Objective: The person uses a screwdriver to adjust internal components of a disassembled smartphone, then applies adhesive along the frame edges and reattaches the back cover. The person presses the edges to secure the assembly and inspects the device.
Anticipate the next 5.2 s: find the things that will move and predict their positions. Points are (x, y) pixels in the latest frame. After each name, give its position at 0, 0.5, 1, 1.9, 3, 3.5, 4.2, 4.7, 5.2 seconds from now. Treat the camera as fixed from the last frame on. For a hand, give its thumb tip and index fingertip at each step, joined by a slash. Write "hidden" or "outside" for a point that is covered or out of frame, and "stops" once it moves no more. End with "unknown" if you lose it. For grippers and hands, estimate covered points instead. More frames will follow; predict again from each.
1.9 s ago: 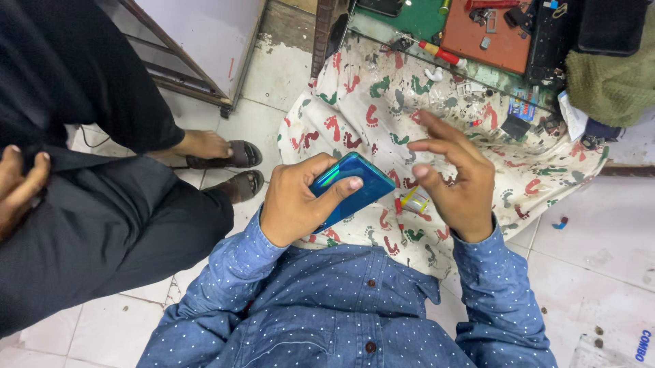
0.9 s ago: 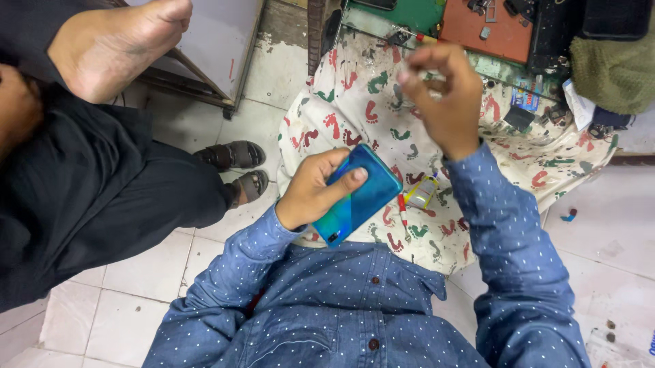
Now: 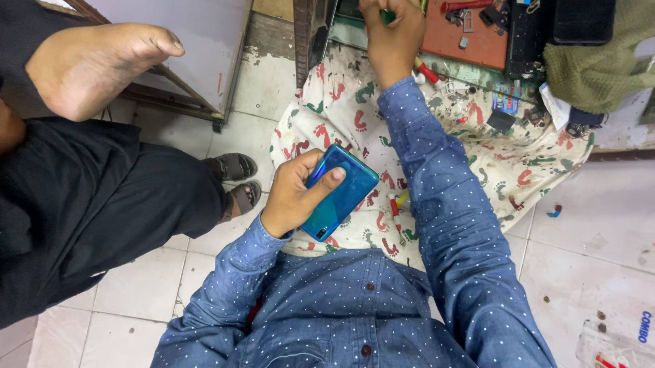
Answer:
teal-blue smartphone: (336, 192) (328, 189) (331, 189) (337, 211) (329, 184) (324, 183) (275, 177) (291, 198) (287, 211)
left hand: (340, 173)/(343, 174) (331, 166)/(328, 168) (338, 171)/(329, 168) (341, 173)/(356, 186) (330, 168)/(335, 151) (330, 175)/(325, 144) (279, 177)/(250, 148) (295, 196)/(259, 165) (295, 215)/(245, 180)
right hand: outside/(379, 17) (360, 202)/(360, 198) (341, 208)/(353, 207) (353, 230)/(357, 220) (405, 8)/outside unknown

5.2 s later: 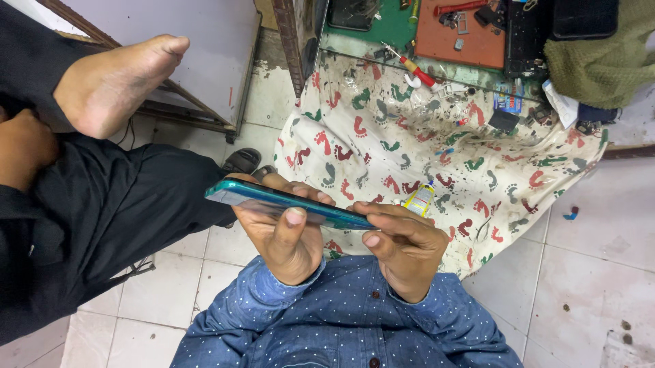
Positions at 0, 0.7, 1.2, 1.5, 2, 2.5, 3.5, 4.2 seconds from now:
teal-blue smartphone: (292, 205) (291, 219) (283, 227) (282, 223) (286, 211) (289, 177) (336, 170) (349, 204)
left hand: (298, 209)/(251, 176) (301, 223)/(254, 198) (304, 233)/(249, 205) (288, 227)/(244, 200) (264, 209)/(254, 173) (260, 160)/(256, 133) (295, 177)/(293, 143) (343, 180)/(350, 172)
right hand: (370, 237)/(374, 218) (365, 236)/(411, 193) (376, 227)/(409, 203) (374, 221)/(400, 201) (334, 223)/(314, 191) (361, 239)/(352, 217) (372, 200)/(421, 166) (369, 185)/(394, 142)

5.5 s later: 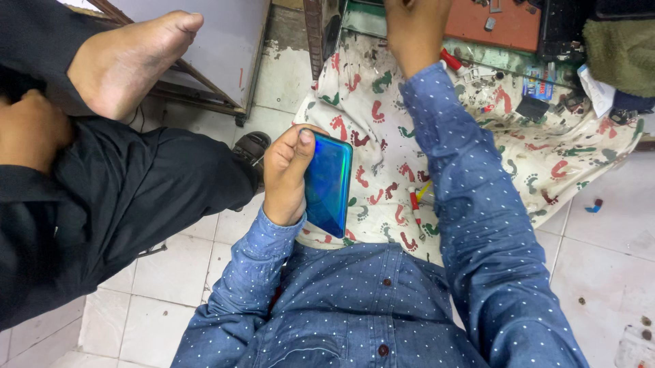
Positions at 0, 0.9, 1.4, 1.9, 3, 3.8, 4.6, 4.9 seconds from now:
teal-blue smartphone: (326, 185) (325, 181) (333, 191) (337, 195) (349, 243) (342, 207) (323, 187) (334, 196)
left hand: (309, 133)/(326, 141) (330, 146)/(327, 144) (339, 153)/(337, 151) (343, 158)/(345, 157) (359, 193)/(400, 181) (338, 153)/(339, 153) (344, 152)/(319, 132) (360, 166)/(333, 141)
right hand: outside (356, 178)/(361, 178) (346, 178)/(373, 157) (350, 192)/(371, 165) (381, 196)/(415, 180) outside (360, 202)/(360, 195) (349, 213)/(357, 203)

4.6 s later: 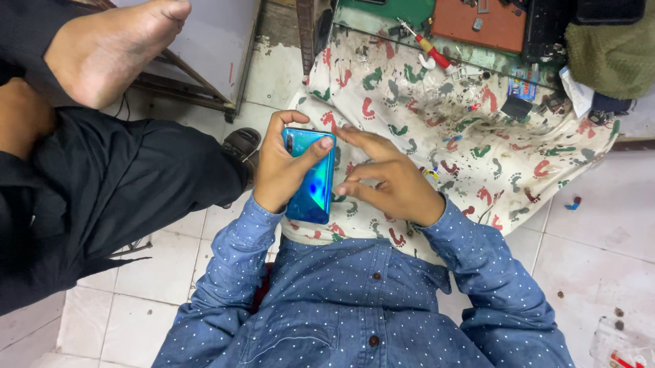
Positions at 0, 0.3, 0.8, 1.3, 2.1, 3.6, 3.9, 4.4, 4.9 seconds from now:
teal-blue smartphone: (309, 176) (320, 185) (324, 187) (321, 187) (325, 220) (292, 157) (284, 158) (285, 187) (280, 211)
left hand: (329, 141)/(305, 122) (345, 155)/(319, 132) (350, 161)/(324, 138) (348, 158)/(319, 143) (354, 174)/(360, 184) (252, 115)/(260, 125) (239, 128)/(242, 134) (219, 181)/(232, 169) (229, 221)/(225, 186)
right hand: (346, 189)/(345, 183) (336, 201)/(343, 193) (330, 200)/(353, 147) (328, 203)/(349, 184) (341, 224)/(352, 212) unknown

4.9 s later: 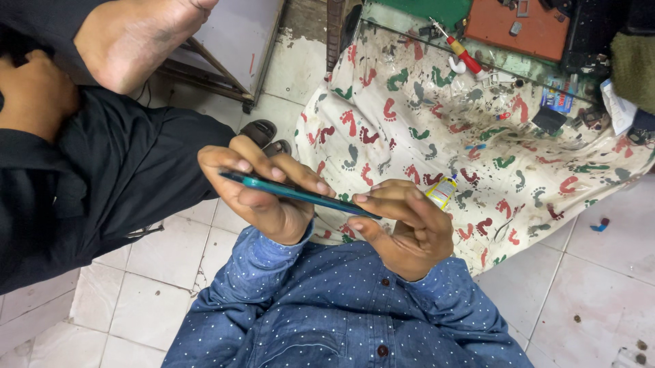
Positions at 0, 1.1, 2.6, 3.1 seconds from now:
teal-blue smartphone: (299, 195) (353, 163) (370, 204) (348, 184)
left hand: (247, 201)/(244, 165) (333, 141)/(332, 120) (337, 137)/(407, 176) (298, 122)/(377, 154)
right hand: (357, 218)/(420, 184) (363, 196)/(381, 150) (380, 227)/(366, 195) (376, 214)/(359, 191)

